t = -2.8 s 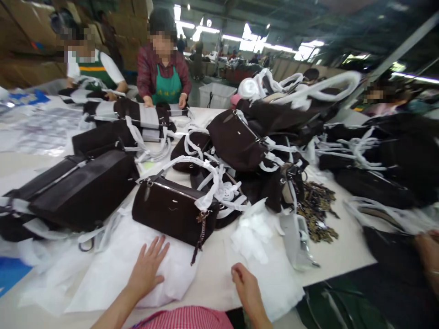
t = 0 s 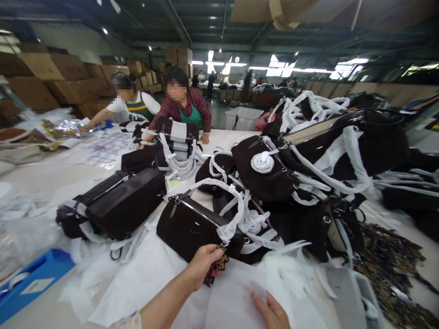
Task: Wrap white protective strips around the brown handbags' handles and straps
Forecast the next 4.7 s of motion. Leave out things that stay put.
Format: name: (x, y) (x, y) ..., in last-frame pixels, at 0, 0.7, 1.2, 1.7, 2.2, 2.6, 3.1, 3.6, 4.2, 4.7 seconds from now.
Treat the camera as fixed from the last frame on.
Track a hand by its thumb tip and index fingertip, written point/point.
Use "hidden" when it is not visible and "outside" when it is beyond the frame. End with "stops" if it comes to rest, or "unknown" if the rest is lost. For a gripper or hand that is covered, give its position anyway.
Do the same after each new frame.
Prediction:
leopard charm with braided cord: (218, 264) (217, 270) (220, 274) (220, 279) (220, 279) (227, 276) (233, 275) (230, 284) (227, 275) (233, 268)
white protective wrapping sheet: (237, 297) (220, 281) (217, 276) (216, 279) (220, 284) (223, 283) (224, 282) (227, 284) (227, 285) (227, 291)
left hand: (226, 253)/(224, 254) (225, 262)/(220, 259) (218, 268)/(213, 266) (223, 253)/(224, 250) (226, 253)/(227, 246) (227, 257)/(230, 247) (230, 247)/(234, 250) (230, 255)/(233, 255) (230, 257)/(229, 252) (232, 258)/(231, 255)
right hand: (254, 292)/(250, 288) (227, 266)/(216, 267) (222, 262)/(221, 256) (224, 258)/(225, 253) (230, 249)/(226, 250) (231, 247)/(229, 249) (232, 243)/(233, 247) (233, 249)/(234, 251) (233, 268)/(234, 250) (232, 264)/(232, 260)

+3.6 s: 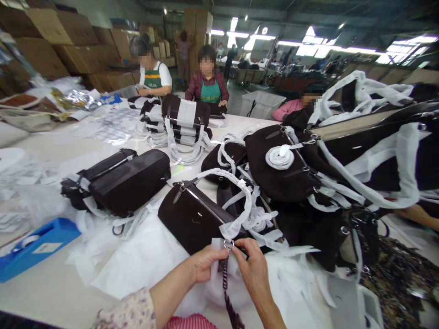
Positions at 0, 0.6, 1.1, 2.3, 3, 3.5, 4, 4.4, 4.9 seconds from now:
small dark brown handbag: (196, 219) (196, 219) (195, 218) (196, 215) (197, 210) (197, 215) stops
leopard charm with braided cord: (225, 276) (222, 266) (230, 261) (227, 258) (229, 245) (230, 258) stops
white protective wrapping sheet: (223, 281) (223, 281) (222, 287) (229, 269) (233, 259) (228, 270) (233, 271) (229, 268) (232, 272)
left hand: (231, 254)/(233, 252) (229, 255)/(228, 248) (231, 255)/(230, 251) (229, 241)/(230, 237) (237, 222)/(237, 225) (233, 233)/(231, 238) (233, 234)/(230, 239) (231, 236)/(228, 243) (231, 236)/(227, 242)
right hand: (234, 246)/(235, 248) (231, 265)/(234, 246) (231, 262)/(231, 257) (243, 242)/(239, 246) (246, 230)/(239, 232) (237, 241)/(237, 251) (240, 247)/(235, 242) (237, 236)/(227, 237) (242, 260)/(234, 249)

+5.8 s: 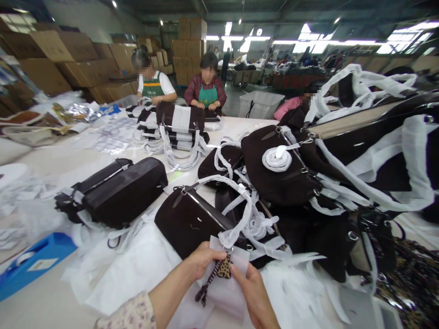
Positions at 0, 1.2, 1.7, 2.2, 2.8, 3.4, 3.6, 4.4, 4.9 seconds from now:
leopard charm with braided cord: (219, 271) (223, 268) (217, 271) (217, 269) (215, 266) (211, 272) hidden hidden hidden
white protective wrapping sheet: (226, 280) (230, 279) (226, 273) (226, 274) (222, 273) (221, 272) (220, 274) (217, 280) (209, 284)
left hand: (229, 257)/(227, 251) (230, 257)/(233, 244) (235, 253)/(233, 241) (238, 250)/(235, 240) (234, 244)/(235, 242) (226, 237)/(226, 246) (223, 240)/(222, 249) (217, 242)/(220, 252) (217, 247)/(219, 248)

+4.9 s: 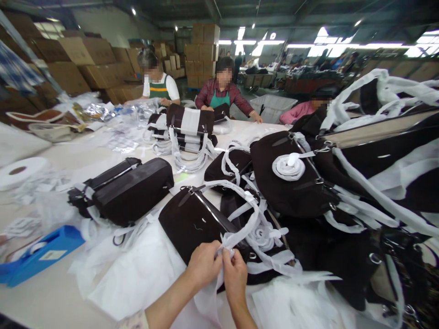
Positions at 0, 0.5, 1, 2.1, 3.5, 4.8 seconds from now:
leopard charm with braided cord: hidden (212, 271) hidden (219, 268) (213, 287) (206, 264)
white protective wrapping sheet: (211, 294) (214, 291) (217, 265) (214, 282) (216, 283) (206, 281)
left hand: (222, 256)/(223, 257) (194, 306)/(202, 289) (230, 295)/(220, 277) (212, 304)/(210, 297) (219, 247)/(221, 241) (218, 242)/(217, 247)
right hand: (224, 248)/(224, 259) (229, 247)/(227, 255) (229, 248)/(227, 256) (231, 247)/(229, 254) (231, 239)/(224, 241) (226, 245)/(222, 244)

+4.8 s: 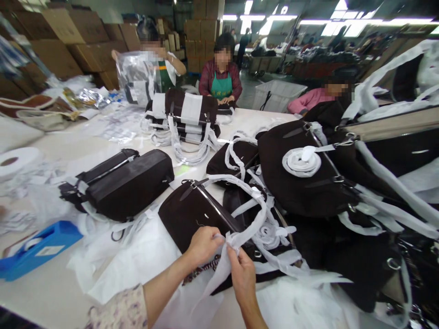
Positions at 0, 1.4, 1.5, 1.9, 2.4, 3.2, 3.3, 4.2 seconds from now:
leopard charm with braided cord: (209, 266) (210, 291) (209, 292) (207, 294) (209, 296) (212, 278) (214, 277) hidden
white protective wrapping sheet: (208, 284) (215, 288) (215, 287) (212, 291) (213, 289) (210, 284) (213, 281) (221, 286)
left hand: (221, 242)/(220, 248) (226, 248)/(226, 247) (229, 252)/(229, 249) (229, 261)/(227, 247) (230, 246)/(227, 248) (227, 240)/(226, 246) (228, 237)/(227, 246) (232, 243)/(228, 249)
right hand: (229, 246)/(225, 243) (231, 246)/(221, 254) (230, 248)/(220, 254) (229, 251)/(234, 267) (232, 245)/(232, 260) (230, 249)/(229, 257) (234, 250)/(230, 251) (233, 256)/(231, 261)

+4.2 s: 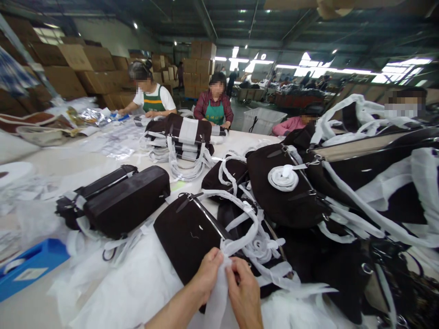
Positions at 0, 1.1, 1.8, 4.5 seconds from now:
white protective wrapping sheet: (218, 298) (232, 316) (211, 318) (216, 326)
left hand: (227, 254)/(224, 261) (226, 258)/(221, 264) (223, 261)/(225, 262) (226, 268)/(224, 264)
right hand: (229, 267)/(227, 273) (228, 267)/(230, 270) (228, 270)/(230, 271) outside

